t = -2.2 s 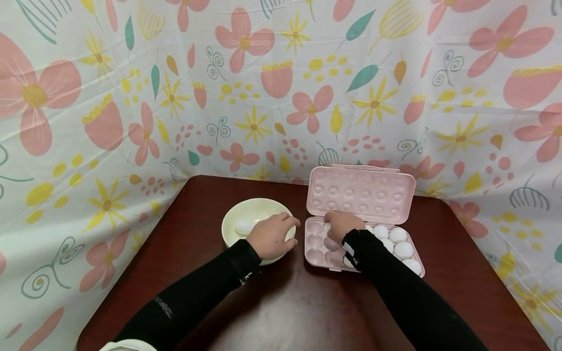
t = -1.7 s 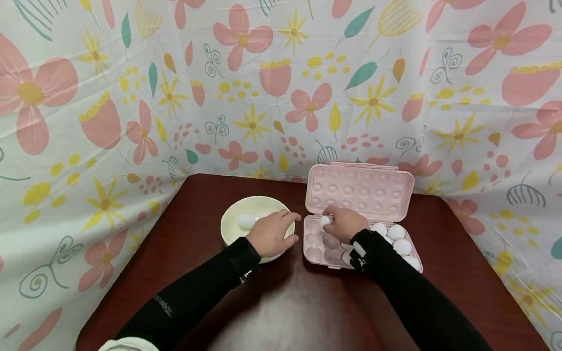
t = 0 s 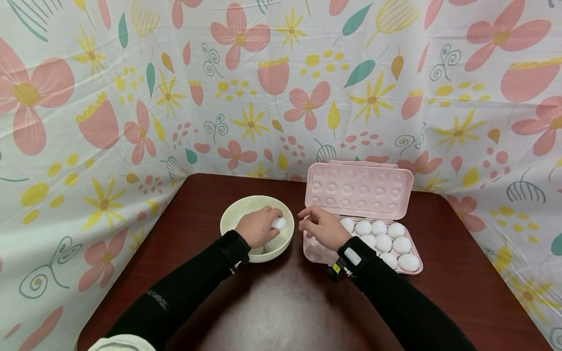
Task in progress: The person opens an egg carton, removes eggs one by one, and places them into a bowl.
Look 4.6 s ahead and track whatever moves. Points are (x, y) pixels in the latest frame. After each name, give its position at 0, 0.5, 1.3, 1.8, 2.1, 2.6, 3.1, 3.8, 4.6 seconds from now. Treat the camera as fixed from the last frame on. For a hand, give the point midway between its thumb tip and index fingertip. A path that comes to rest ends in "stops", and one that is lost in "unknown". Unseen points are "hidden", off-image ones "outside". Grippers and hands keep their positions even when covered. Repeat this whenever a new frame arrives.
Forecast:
white egg: (278, 224) (280, 235) hidden hidden hidden hidden hidden (273, 233) (273, 233)
white egg: (349, 256) (349, 256) (349, 256) (351, 254) (350, 254) (328, 230) (289, 220) (254, 230) (258, 233)
left hand: (289, 225) (289, 237) (312, 233) (328, 236) (334, 238) (332, 230) (298, 220) (263, 229) (265, 233)
right hand: (308, 221) (311, 222) (348, 229) (358, 252) (358, 253) (335, 228) (299, 218) (291, 219) (304, 221)

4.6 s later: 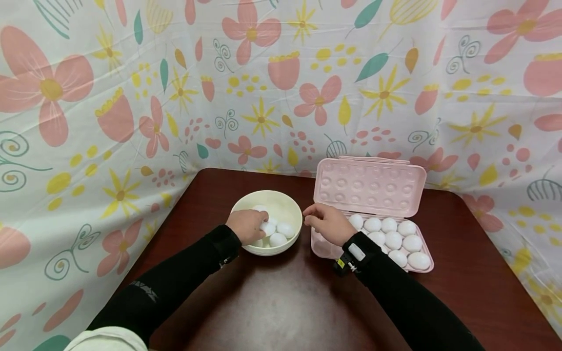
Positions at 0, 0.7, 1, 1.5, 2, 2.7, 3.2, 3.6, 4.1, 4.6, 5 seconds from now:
white egg: (358, 236) (358, 236) (358, 236) (358, 236) (356, 237) (353, 231) (329, 222) (321, 220) (301, 220) (266, 224) (270, 229)
left hand: (274, 228) (275, 232) (282, 226) (317, 225) (331, 228) (336, 227) (340, 222) (335, 220) (314, 222) (275, 225) (279, 231)
right hand: (313, 217) (332, 212) (363, 208) (368, 228) (366, 234) (362, 230) (338, 219) (330, 216) (323, 218) (328, 221) (330, 223)

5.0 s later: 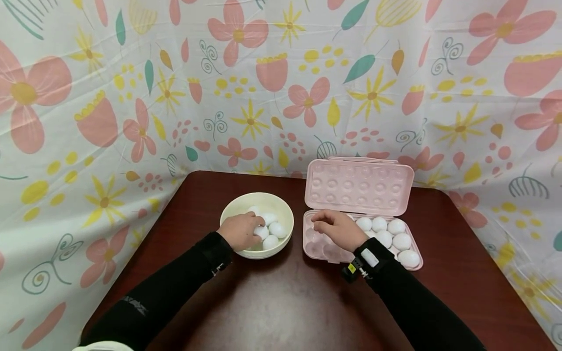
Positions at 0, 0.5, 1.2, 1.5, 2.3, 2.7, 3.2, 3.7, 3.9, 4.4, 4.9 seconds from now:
white egg: (367, 255) (367, 255) (367, 255) (367, 255) (368, 251) (365, 243) (339, 230) (318, 228) (310, 226) (282, 223) (242, 223)
left hand: (270, 233) (265, 243) (292, 224) (317, 227) (354, 244) (357, 240) (350, 229) (331, 227) (324, 225) (293, 222) (253, 221)
right hand: (321, 224) (322, 224) (344, 218) (363, 226) (377, 251) (373, 243) (349, 227) (329, 224) (323, 223) (313, 224) (322, 225)

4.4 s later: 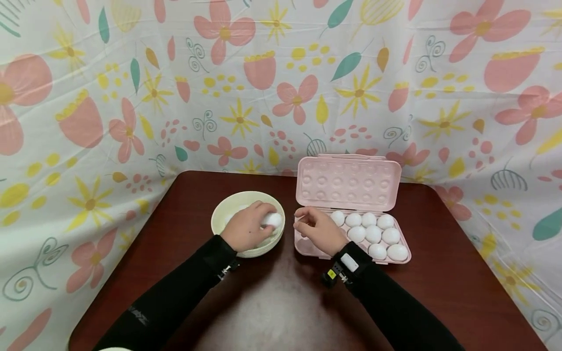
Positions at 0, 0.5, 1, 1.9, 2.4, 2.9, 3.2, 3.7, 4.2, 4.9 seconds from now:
white egg: (272, 220) (233, 222) (233, 224) hidden hidden hidden hidden hidden hidden hidden
white egg: (337, 218) (337, 218) (337, 218) (337, 218) (337, 218) (334, 218) (334, 218) (334, 216) (318, 212) (302, 212)
left hand: (283, 220) (244, 219) (238, 227) (265, 222) (302, 228) (318, 234) (323, 236) (325, 233) (321, 220) (313, 212)
right hand: (303, 221) (312, 222) (318, 223) (325, 221) (350, 220) (344, 215) (344, 216) (344, 216) (328, 212) (313, 212)

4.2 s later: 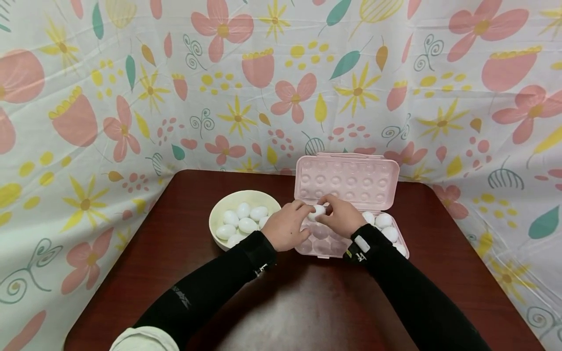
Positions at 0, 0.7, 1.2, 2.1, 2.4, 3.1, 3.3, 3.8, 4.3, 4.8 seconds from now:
white egg: (317, 212) (301, 212) (280, 215) (252, 226) (253, 226) (250, 225) stops
white egg: (356, 233) (356, 233) (356, 233) (356, 233) (356, 233) (356, 233) (356, 233) (352, 233) (352, 231) (333, 224)
left hand: (320, 219) (311, 211) (292, 215) (261, 225) (262, 225) (289, 219) (300, 221) (316, 230) (317, 231) (313, 226)
right hand: (327, 211) (312, 211) (308, 212) (314, 220) (316, 220) (346, 210) (358, 210) (361, 230) (360, 231) (342, 222)

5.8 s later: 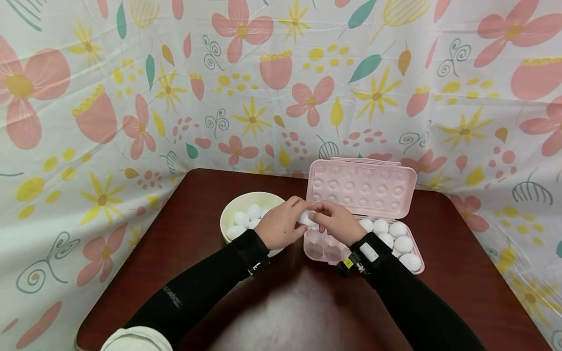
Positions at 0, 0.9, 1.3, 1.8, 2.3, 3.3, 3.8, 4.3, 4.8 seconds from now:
white egg: (308, 217) (246, 219) (247, 221) (249, 217) (247, 218) stops
white egg: (363, 226) (363, 226) (363, 226) (363, 226) (363, 226) (361, 224) (347, 220) (322, 224) (304, 224)
left hand: (318, 216) (256, 218) (257, 221) (259, 218) (293, 216) (340, 236) (344, 229) (333, 224) (315, 224)
right hand: (317, 215) (331, 213) (342, 213) (374, 203) (374, 218) (370, 225) (352, 221) (329, 221) (313, 222)

